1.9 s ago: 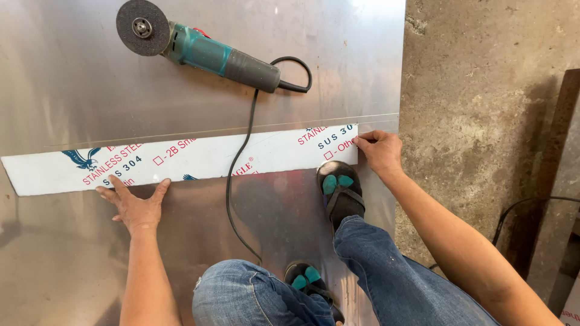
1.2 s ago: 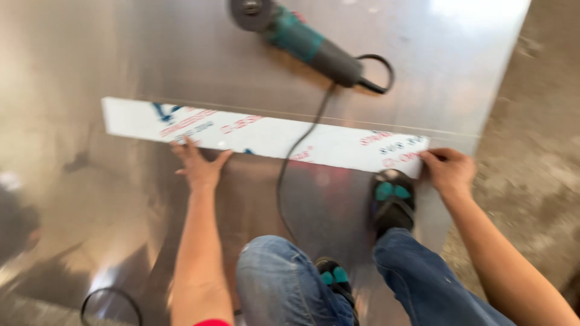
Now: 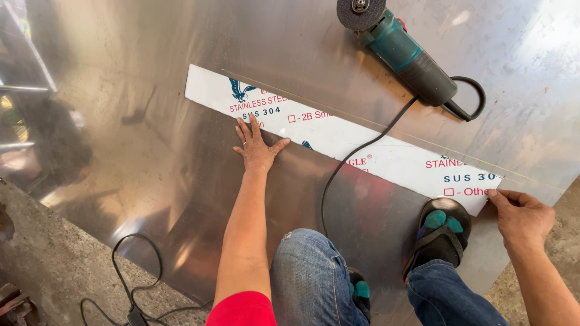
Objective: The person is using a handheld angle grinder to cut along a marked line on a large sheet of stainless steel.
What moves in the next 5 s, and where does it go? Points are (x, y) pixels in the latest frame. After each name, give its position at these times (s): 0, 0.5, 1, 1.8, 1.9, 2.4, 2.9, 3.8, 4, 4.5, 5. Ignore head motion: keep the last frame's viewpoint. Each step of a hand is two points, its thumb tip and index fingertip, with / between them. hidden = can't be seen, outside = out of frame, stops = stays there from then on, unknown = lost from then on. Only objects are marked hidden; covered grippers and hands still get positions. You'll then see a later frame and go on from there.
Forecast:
teal and grey corded angle grinder: (401, 53) (401, 53) (401, 53) (401, 53) (401, 53) (401, 53) (401, 53) (409, 49) (393, 45) (471, 122) outside
white printed stainless steel strip: (331, 137) (329, 137) (331, 136) (319, 126) (319, 127) (330, 128) (339, 131) (332, 131) stops
left hand: (292, 143)/(252, 115) (292, 143)/(249, 116) (289, 144)/(249, 118) (293, 140)/(250, 115) (294, 141)/(251, 115) (300, 138)/(259, 113) (303, 139)/(259, 115) (306, 138)/(263, 107) (305, 139)/(262, 106) (302, 143)/(263, 106) (307, 144)/(268, 104)
right hand: (492, 192)/(500, 196) (491, 193)/(500, 194) (489, 191)/(495, 193) (495, 187)/(498, 189) (495, 187)/(498, 189) (504, 187)/(512, 188) (507, 189)/(517, 193) (407, 80)/(432, 42) (394, 73)/(401, 62) (495, 141)/(483, 120) outside

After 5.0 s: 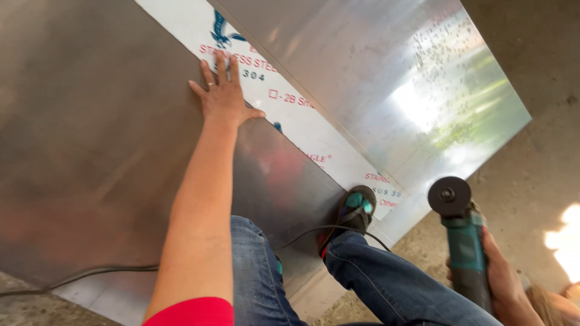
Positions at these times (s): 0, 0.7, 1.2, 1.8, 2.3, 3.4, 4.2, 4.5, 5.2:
teal and grey corded angle grinder: (465, 249) (460, 218) (457, 211) (453, 207) (416, 173) (303, 65) outside outside outside
left hand: (262, 118)/(231, 54) (261, 118)/(224, 54) (261, 116)/(224, 52) (263, 116)/(225, 54) (263, 118)/(224, 53) (260, 121)/(222, 55) stops
right hand: (488, 232)/(456, 243) (461, 203)/(471, 218) (450, 200)/(470, 213) (447, 199)/(468, 210) (413, 163)/(433, 173) (297, 43)/(324, 58) outside outside outside

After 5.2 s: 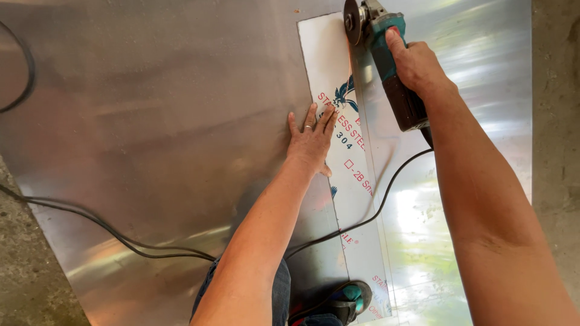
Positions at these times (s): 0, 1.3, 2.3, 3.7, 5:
teal and grey corded angle grinder: (391, 62) outside outside (417, 238) (392, 80)
left hand: (328, 179)/(335, 112) (337, 178)/(345, 115) (340, 182)/(348, 116) (331, 186)/(340, 121) (329, 188)/(336, 123)
right hand: (390, 32)/(399, 60) outside outside (417, 225)/(423, 239) (389, 55)/(397, 80)

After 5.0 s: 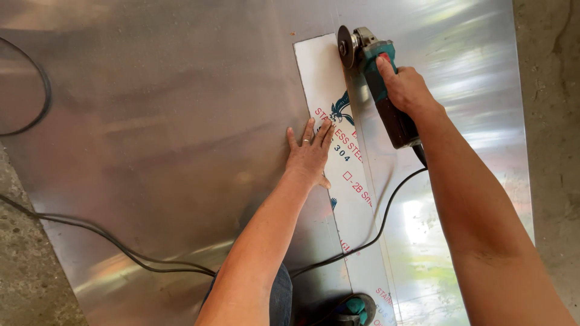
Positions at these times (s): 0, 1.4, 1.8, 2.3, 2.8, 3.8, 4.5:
teal and grey corded angle grinder: (384, 84) (453, 162) stops
white printed stainless steel strip: (353, 199) (353, 199) (341, 188) (339, 186) (340, 193) (335, 196) (333, 198)
left hand: (327, 190)/(331, 126) (328, 192)/(335, 127) (328, 182)/(329, 120) (324, 177)/(317, 126) (328, 180)/(322, 134) (319, 176)/(313, 130) (321, 179)/(321, 138)
right hand: (379, 60)/(389, 84) (419, 302)/(435, 291) outside outside outside (376, 324)/(374, 325) outside

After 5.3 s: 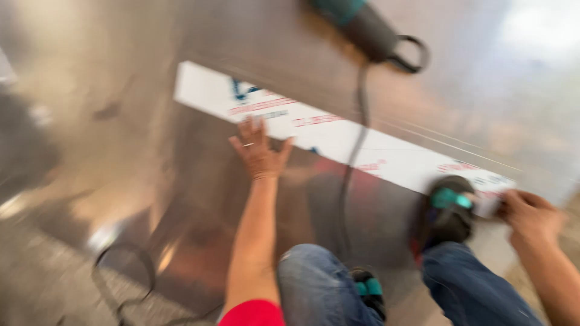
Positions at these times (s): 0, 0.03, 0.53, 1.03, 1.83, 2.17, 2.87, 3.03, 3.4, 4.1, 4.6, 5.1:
teal and grey corded angle grinder: (343, 9) (343, 9) (343, 9) (343, 9) (342, 9) (334, 6) (503, 88) (532, 82) (531, 92) outside outside outside
left hand: (290, 141)/(257, 118) (290, 140)/(257, 117) (292, 136)/(257, 112) (294, 137)/(258, 113) (296, 143)/(261, 122) (301, 142)/(267, 119) (467, 184)/(439, 138) (545, 183)/(519, 131) (551, 188)/(516, 155) (340, 234)/(331, 223) (300, 146)/(249, 108) (301, 149)/(249, 107)
right hand: (504, 192)/(503, 193) (503, 192)/(503, 193) (500, 185)/(501, 187) (501, 185)/(502, 187) (349, 26)/outside (339, 20)/(347, 19) (485, 91)/(482, 66) outside/(515, 68) outside/(521, 68) unknown

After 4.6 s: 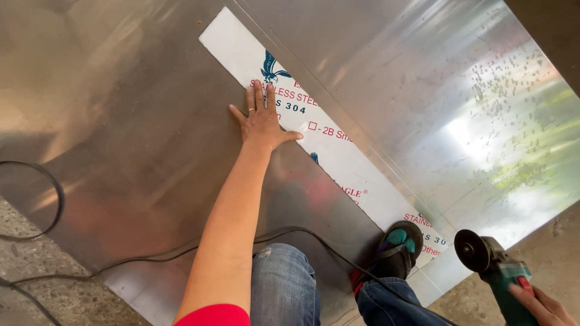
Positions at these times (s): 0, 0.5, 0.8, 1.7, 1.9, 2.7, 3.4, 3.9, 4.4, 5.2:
teal and grey corded angle grinder: (513, 292) (529, 285) (529, 278) (527, 270) (523, 268) (469, 209) (407, 143) (370, 101) (331, 55) (292, 17)
left hand: (301, 142)/(268, 85) (299, 146)/(268, 84) (300, 142)/(267, 87) (303, 142)/(269, 85) (302, 143)/(268, 84) (303, 147)/(267, 84) (302, 149)/(266, 87) (302, 151)/(267, 90) (299, 151)/(266, 90) (294, 153)/(260, 93)
right hand: (534, 285)/(528, 276) (520, 267)/(532, 277) (517, 260)/(537, 272) (515, 254)/(538, 270) (512, 253)/(536, 269) (456, 195)/(475, 204) (390, 127)/(409, 137) (345, 81)/(368, 96) (302, 32)/(329, 48) outside/(285, 9)

